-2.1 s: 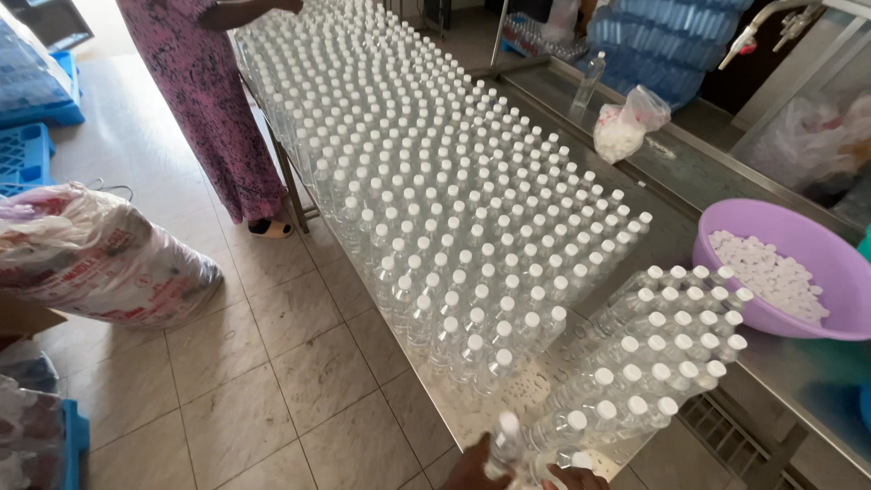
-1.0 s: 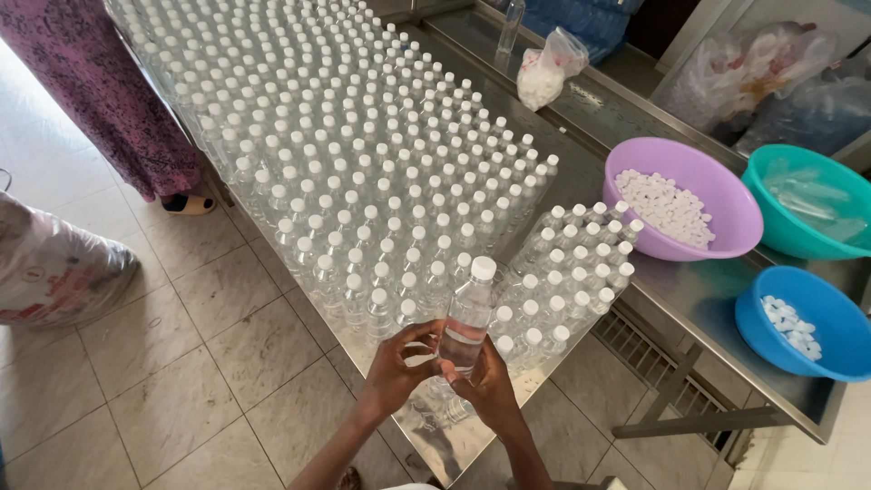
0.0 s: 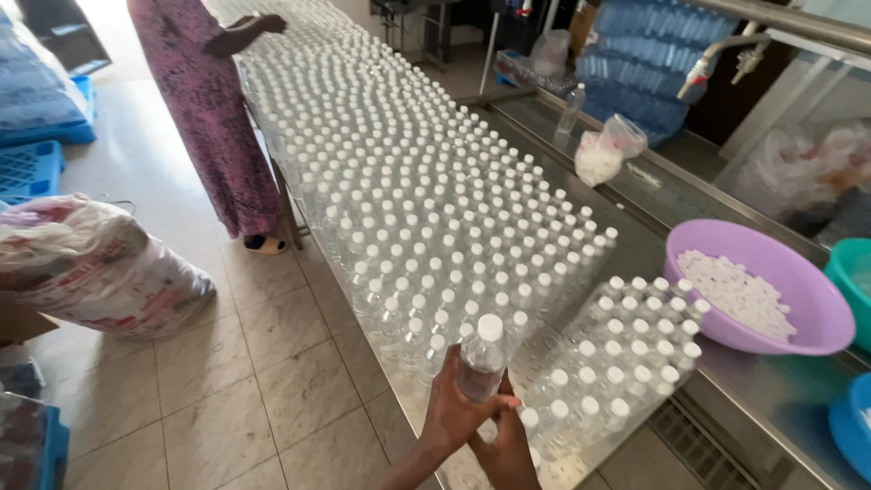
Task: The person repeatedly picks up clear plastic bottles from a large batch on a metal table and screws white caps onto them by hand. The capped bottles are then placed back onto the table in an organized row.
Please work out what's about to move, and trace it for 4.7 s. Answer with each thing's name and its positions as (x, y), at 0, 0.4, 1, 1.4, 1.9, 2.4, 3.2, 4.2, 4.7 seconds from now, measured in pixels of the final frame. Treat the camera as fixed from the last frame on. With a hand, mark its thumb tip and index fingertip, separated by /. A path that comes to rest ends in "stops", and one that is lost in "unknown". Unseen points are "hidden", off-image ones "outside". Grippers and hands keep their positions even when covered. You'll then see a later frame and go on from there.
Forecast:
clear plastic bottle with white cap: (480, 365) (460, 385) (468, 392) (471, 422) (463, 413) (474, 429) (475, 433) (482, 447) (485, 453)
left hand: (519, 402)/(455, 343) (496, 414)/(462, 361) (494, 420)/(469, 363) (476, 467)/(497, 406) (476, 455)/(485, 413) unknown
right hand: (463, 422)/(487, 378) (518, 406)/(514, 361) (499, 374)/(484, 354) (510, 395)/(482, 391) (492, 391)/(460, 355) (501, 395)/(477, 390) (511, 416)/(486, 391) (513, 459)/(518, 455) (523, 454)/(533, 442)

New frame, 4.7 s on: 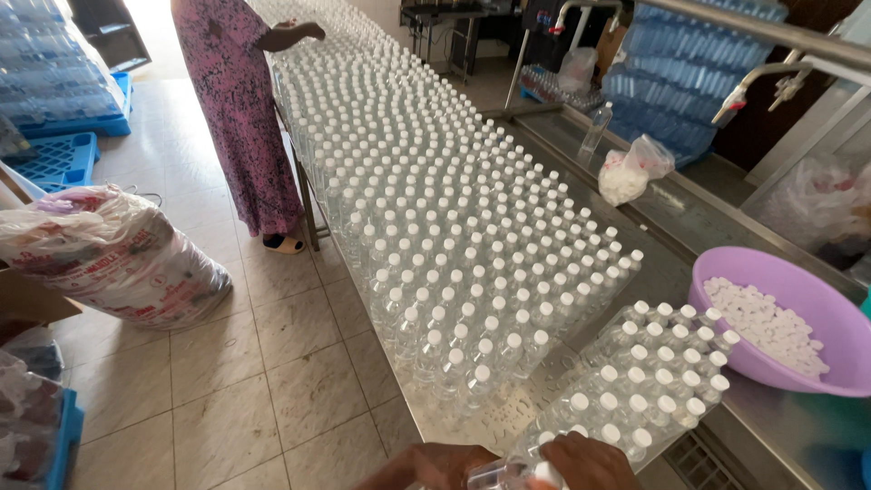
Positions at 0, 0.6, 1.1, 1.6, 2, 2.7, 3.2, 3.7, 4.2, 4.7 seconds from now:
clear plastic bottle with white cap: (504, 476) (485, 448) (419, 417) (471, 441) (484, 431) (504, 399) (503, 385) stops
clear plastic bottle with white cap: outside outside outside outside outside outside outside (494, 468) (541, 404) (552, 401)
left hand: outside/(520, 489) (485, 456)/(498, 418) (448, 431)/(421, 397) (493, 452)/(470, 415) (493, 456)/(470, 420) (468, 482)/(468, 450) outside/(503, 475) outside/(481, 461) (539, 432)/(521, 418) (548, 441)/(520, 391)
right hand: (541, 480)/(551, 467) (542, 421)/(557, 438) (593, 441)/(590, 482) outside (495, 436)/(493, 411) (508, 394)/(508, 376) (523, 381)/(522, 357) (619, 460)/(606, 448) outside outside/(605, 489)

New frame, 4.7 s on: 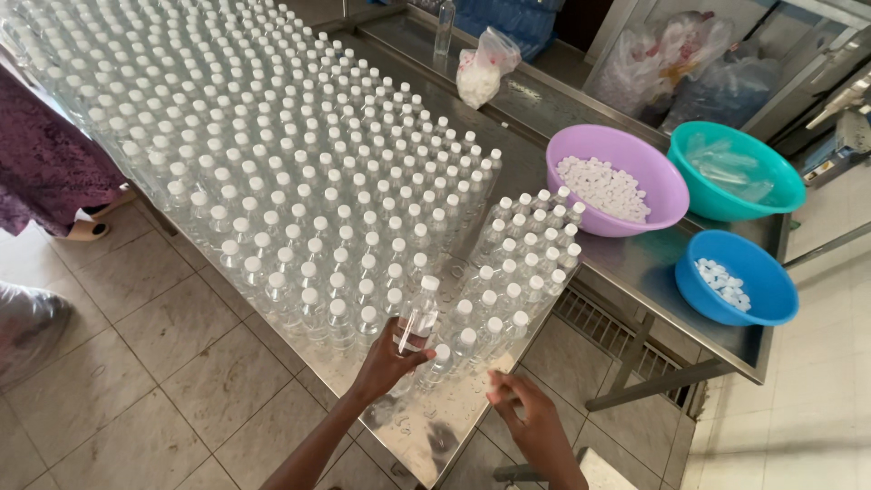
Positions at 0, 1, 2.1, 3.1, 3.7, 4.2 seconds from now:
clear plastic bottle with white cap: (416, 320) (356, 407) (376, 409) (384, 369) (454, 241) (437, 259)
left hand: (433, 352)/(403, 315) (368, 429)/(359, 375) (368, 446)/(381, 393) (387, 396)/(377, 345) (427, 419)/(400, 367) (439, 384)/(413, 361)
right hand: (491, 393)/(487, 373) (395, 351)/(440, 389) (417, 360)/(442, 376) (402, 347)/(406, 342) (458, 226)/(475, 216) (430, 248)/(438, 244)

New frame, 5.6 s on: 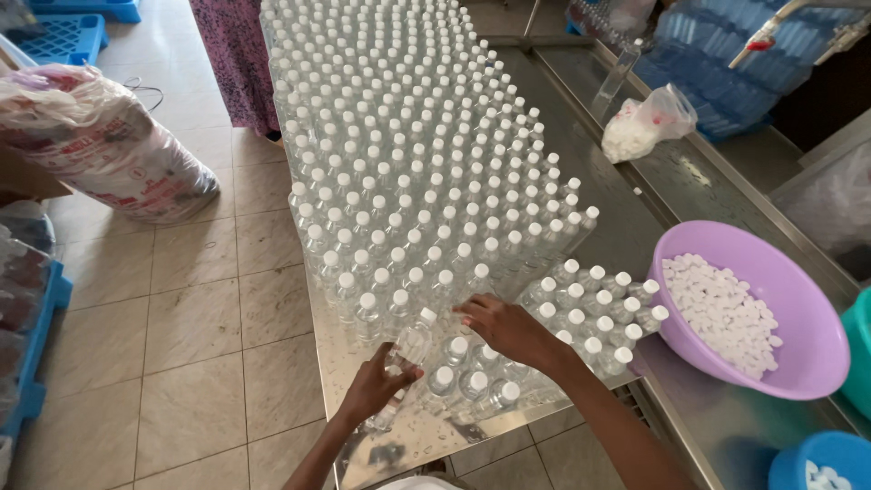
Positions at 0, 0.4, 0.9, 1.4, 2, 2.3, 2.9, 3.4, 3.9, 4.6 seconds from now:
clear plastic bottle with white cap: (408, 350) (434, 338) (428, 349) (423, 350) (422, 360) (421, 366) (433, 353) (400, 369) (396, 413) (332, 324)
left hand: (422, 372)/(399, 343) (444, 377)/(419, 329) (430, 383)/(419, 341) (428, 385)/(409, 344) (428, 392)/(420, 341) (431, 399)/(433, 350) (430, 387)/(417, 335) (414, 407)/(406, 361) (380, 453)/(413, 427) (346, 350)/(322, 310)
right hand: (468, 321)/(454, 311) (460, 317)/(436, 301) (453, 327)/(426, 294) (464, 326)/(446, 302) (438, 320)/(454, 326) (433, 335)/(446, 330) (446, 311)/(475, 349) (428, 342)/(437, 337) (427, 418)/(439, 378) (385, 274)/(405, 317)

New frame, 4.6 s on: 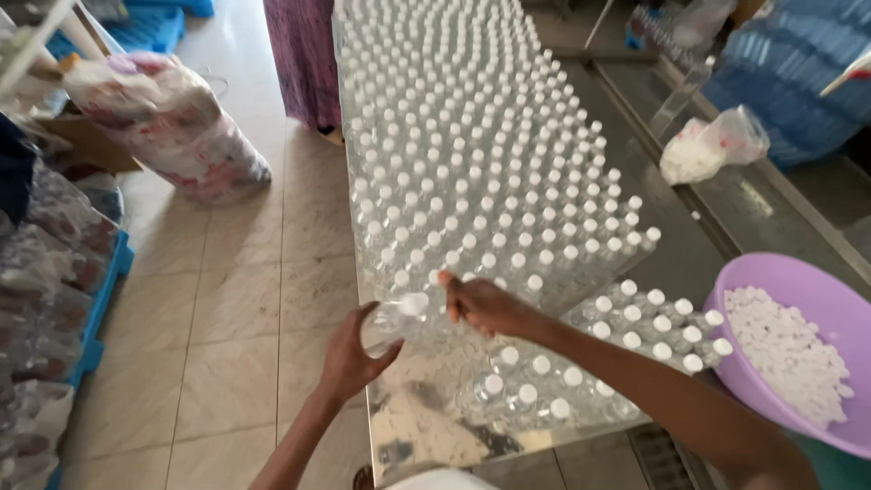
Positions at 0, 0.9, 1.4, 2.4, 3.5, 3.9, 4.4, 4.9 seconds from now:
clear plastic bottle with white cap: (480, 392) (493, 388) (479, 389) (466, 334) (459, 399) (463, 397) (467, 439) (464, 340)
left hand: (397, 346)/(377, 304) (411, 330)/(367, 292) (466, 424)/(431, 355) (477, 348)/(471, 346) (455, 432)/(476, 405) (464, 433)/(459, 388) (452, 459)/(474, 455) (452, 366)/(440, 317)
right hand: (449, 276)/(463, 321) (494, 395)/(485, 376) (484, 394)/(476, 372) (583, 390)/(577, 350) (481, 391)/(488, 363) (503, 363)/(521, 390) (509, 438)/(513, 409) (492, 304)/(500, 328)

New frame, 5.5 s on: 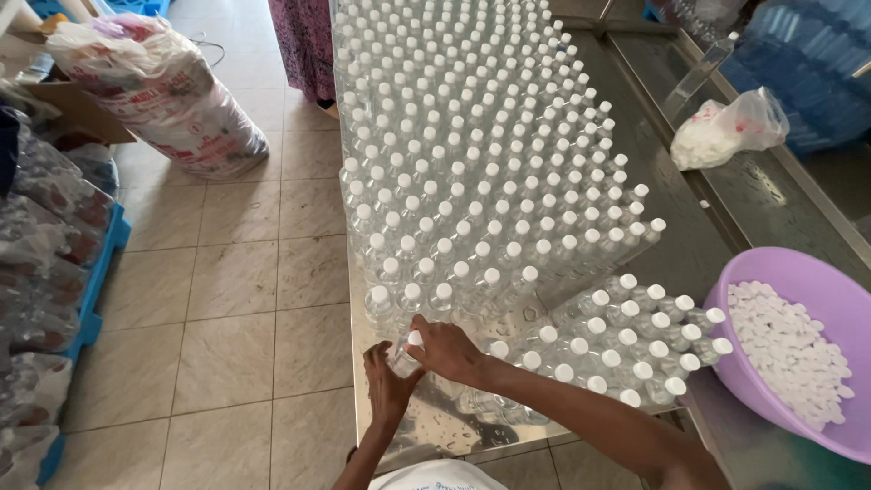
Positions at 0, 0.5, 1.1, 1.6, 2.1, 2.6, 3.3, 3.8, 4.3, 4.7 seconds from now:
clear plastic bottle with white cap: (404, 355) (395, 335) stops
clear plastic bottle with white cap: (490, 355) (490, 355) (480, 366) (482, 324) (482, 319) (488, 309) (457, 345) (447, 410) (454, 392) (459, 400)
left hand: (423, 369)/(390, 341) (410, 351)/(357, 325) (460, 395)/(442, 357) (487, 362)/(461, 318) (478, 352)/(455, 314) (498, 342)/(458, 300) (473, 379)/(440, 321) (450, 439)/(457, 383) (447, 422)/(447, 355) (447, 429)/(454, 365)
right hand: (405, 350)/(414, 333) (490, 343)/(471, 331) (474, 364)/(478, 351) (507, 310)/(519, 269) (578, 360)/(590, 324) (549, 344)/(551, 322) (526, 352)/(512, 314) (500, 384)/(461, 377) (497, 390)/(481, 348) (494, 372)/(507, 375)

